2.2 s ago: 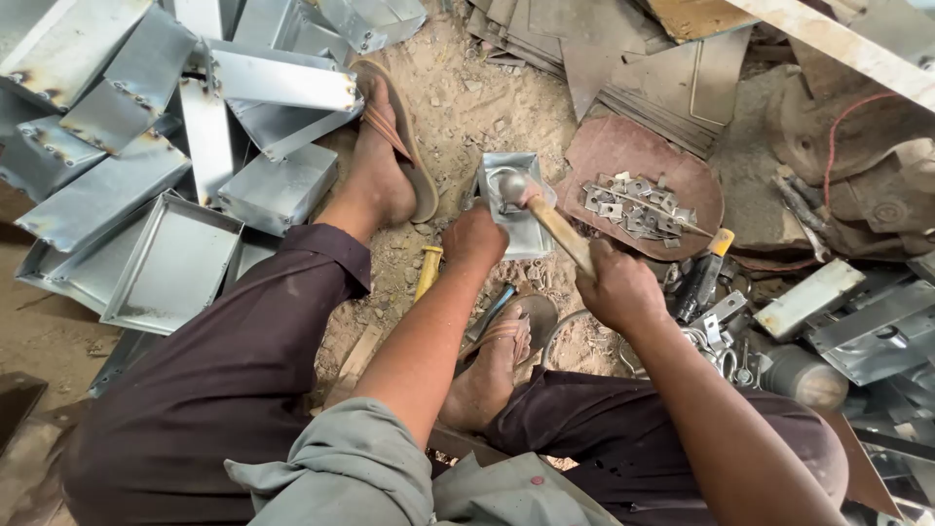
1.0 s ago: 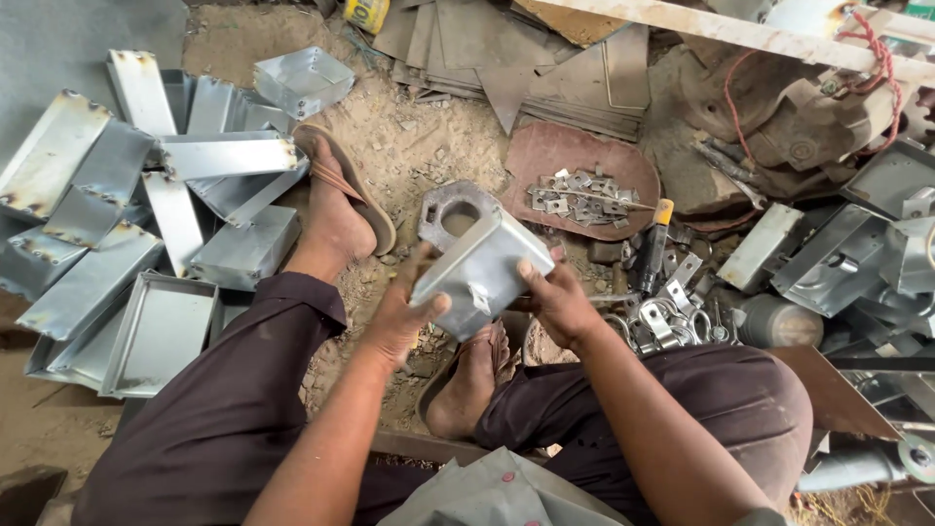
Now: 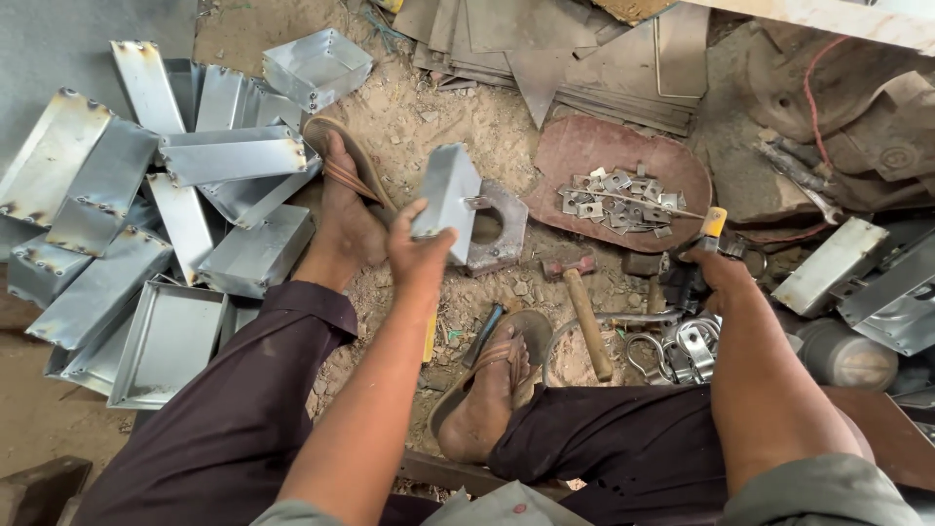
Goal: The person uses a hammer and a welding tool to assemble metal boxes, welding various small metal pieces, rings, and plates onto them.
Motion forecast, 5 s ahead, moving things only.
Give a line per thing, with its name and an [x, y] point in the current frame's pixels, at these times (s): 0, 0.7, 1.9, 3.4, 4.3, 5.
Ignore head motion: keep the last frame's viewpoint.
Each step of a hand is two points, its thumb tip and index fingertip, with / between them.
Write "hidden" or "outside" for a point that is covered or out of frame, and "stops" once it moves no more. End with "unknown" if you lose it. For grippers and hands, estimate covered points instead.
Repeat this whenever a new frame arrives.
metal box with ring latch: [447, 202] [461, 192] [470, 207] [459, 197] stops
yellow and black welding electrode holder: [704, 251] [698, 265] [636, 276] [574, 296] stops
left hand: [455, 233]/[427, 201] [475, 226]/[419, 197] [604, 320]/[621, 317] [467, 222]/[435, 207] [466, 222]/[437, 209] [465, 220]/[448, 210]
right hand: [684, 255]/[688, 265] [647, 279]/[672, 253] [612, 298]/[594, 282] [538, 341]/[593, 282] stops

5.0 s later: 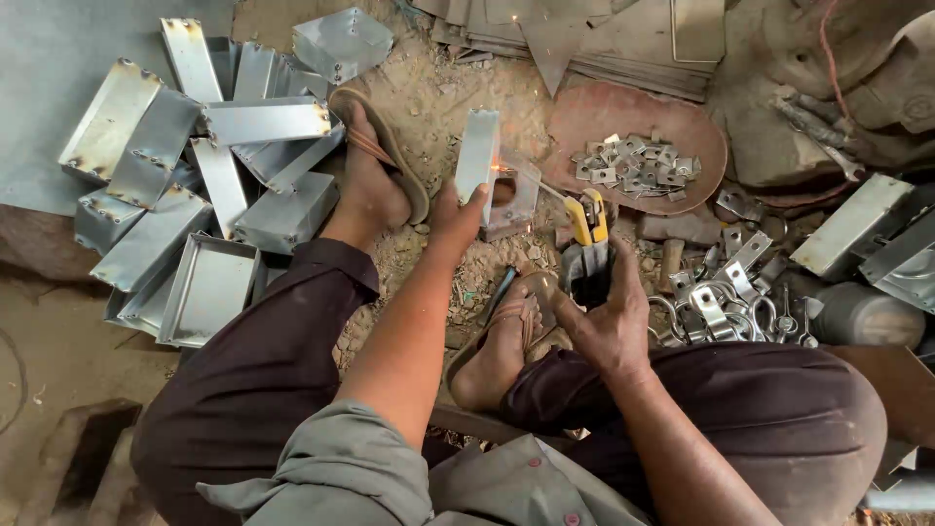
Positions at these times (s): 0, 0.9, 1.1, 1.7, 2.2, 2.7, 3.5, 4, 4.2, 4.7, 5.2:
yellow and black welding electrode holder: [589, 245] [607, 237] [655, 243] [580, 242] [580, 245] [582, 243] [642, 240] [608, 243] stops
left hand: [485, 187]/[468, 179] [484, 189]/[465, 172] [483, 188]/[469, 177] [485, 186]/[469, 178] [483, 188]/[465, 173] [485, 184]/[474, 176] [497, 201]/[474, 173] [471, 130]/[469, 138] [474, 124]/[471, 134] stops
right hand: [550, 291]/[606, 233] [573, 280]/[610, 242] [619, 263]/[650, 234] [549, 290]/[600, 229] [546, 292]/[598, 233] [548, 289]/[596, 233] [584, 282]/[636, 236] [563, 294]/[628, 227] [557, 292]/[622, 227] stops

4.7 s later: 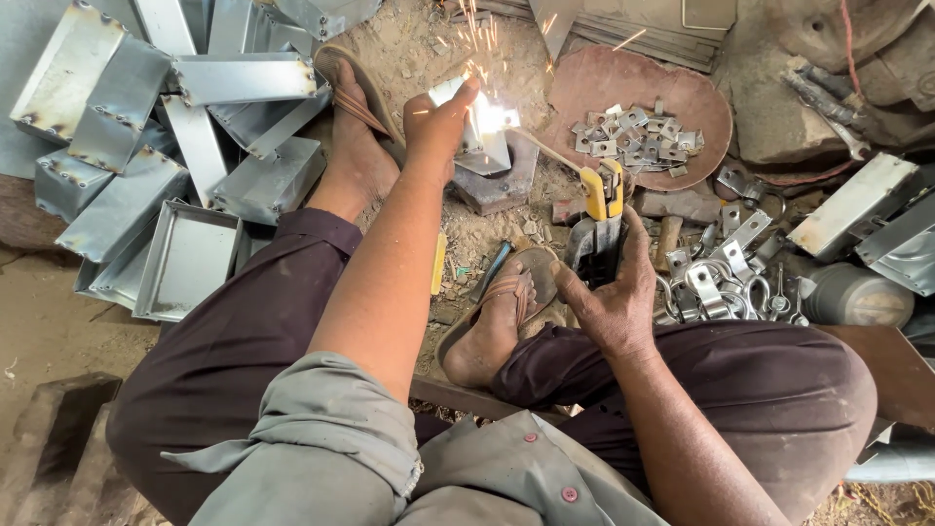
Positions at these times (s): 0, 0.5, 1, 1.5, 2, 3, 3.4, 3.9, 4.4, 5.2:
metal box with ring latch: [476, 124] [473, 121] [474, 122] [472, 120] [471, 116] [469, 160] [462, 163] [463, 164] [464, 161] [482, 149]
yellow and black welding electrode holder: [600, 218] [605, 215] [604, 210] [606, 218] [602, 220] [644, 213] [616, 216] [608, 218] [618, 213] [679, 209]
left hand: [474, 82]/[470, 96] [470, 85]/[465, 101] [474, 79]/[469, 98] [470, 75]/[468, 90] [473, 75]/[469, 91] [403, 133]/[416, 140] [404, 137]/[415, 143] [409, 134]/[424, 143] [409, 130]/[428, 134] [428, 126]/[439, 127]
right hand: [554, 268]/[620, 204] [557, 266]/[619, 203] [554, 260]/[622, 197] [558, 268]/[621, 206] [554, 270]/[617, 209] [589, 265]/[643, 213] [569, 262]/[611, 216] [565, 263]/[596, 215] [587, 247]/[596, 217] [625, 246]/[662, 201]

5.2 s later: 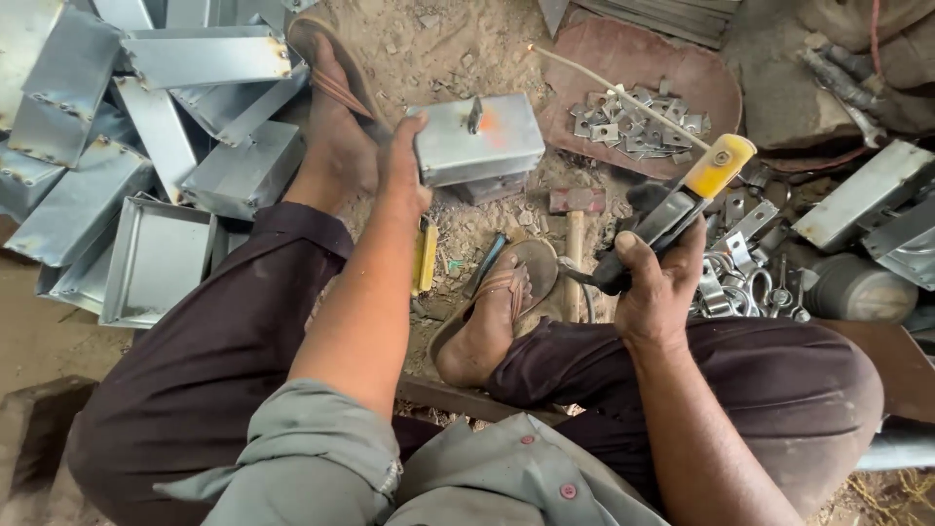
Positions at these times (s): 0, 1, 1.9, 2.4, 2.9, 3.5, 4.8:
metal box with ring latch: [476, 139] [494, 124] stops
yellow and black welding electrode holder: [679, 205] [603, 207] [633, 199] [645, 195] [639, 184] [665, 189] [654, 171]
galvanized open metal box: [206, 57] [206, 57] [206, 57] [206, 57] [206, 57] [274, 113] [436, 20]
galvanized open metal box: [241, 107] [241, 107] [241, 107] [241, 107] [241, 107] [294, 74] [492, 38]
left hand: [421, 115]/[433, 115] [441, 113]/[440, 109] [289, 152]/[277, 141] [121, 365]/[101, 341] [181, 214]/[134, 153] [245, 95]/[244, 71] outside
right hand: [624, 242]/[662, 195] [556, 263]/[626, 192] [592, 259]/[659, 190] [591, 254]/[660, 187] [589, 242]/[657, 173] [601, 236]/[664, 171] [593, 218]/[645, 162]

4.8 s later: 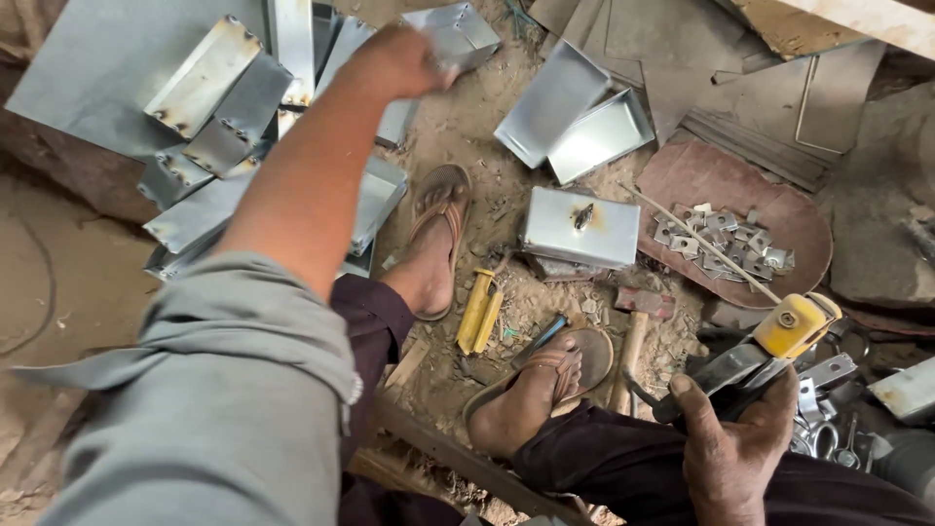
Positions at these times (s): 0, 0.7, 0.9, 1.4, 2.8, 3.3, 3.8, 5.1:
yellow and black welding electrode holder: [757, 355] [747, 336] [759, 350] [731, 362] [674, 344] [663, 349] outside outside
galvanized open metal box: hidden [521, 43] [531, 76] stops
left hand: [446, 83]/[419, 71] [487, 95]/[487, 65] [515, 162]/[513, 135] [475, 254]/[464, 243] [606, 234]/[617, 225] [594, 249]/[605, 240] [645, 270]/[653, 254] [724, 262]/[711, 242]
right hand: [679, 381]/[746, 340] [668, 367]/[739, 321] [670, 375]/[744, 338] [656, 393]/[738, 345] [619, 386]/[703, 330] [611, 390]/[698, 334] [812, 454]/outside [837, 450]/outside

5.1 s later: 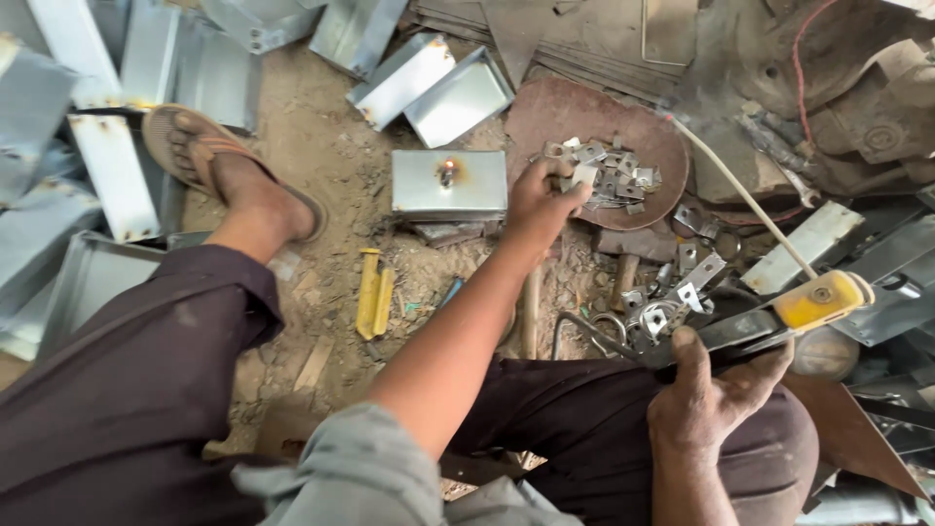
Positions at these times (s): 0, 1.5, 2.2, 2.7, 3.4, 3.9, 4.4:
yellow and black welding electrode holder: [767, 321] [712, 319] [630, 308] [629, 307] [631, 309] [633, 308] [603, 302]
small metal plate: [583, 177] [486, 257] [497, 216] [503, 221] stops
left hand: [586, 190]/[572, 174] [494, 240]/[494, 234] [498, 226]/[491, 223] [501, 227]/[477, 229] [487, 230]/[475, 226] [490, 230]/[476, 223] [500, 226]/[485, 226]
right hand: [684, 333]/[766, 314] [639, 348]/[716, 305] [574, 354]/[644, 300] [574, 351]/[640, 297] [580, 354]/[631, 300] [582, 352]/[632, 298] [556, 352]/[624, 294]

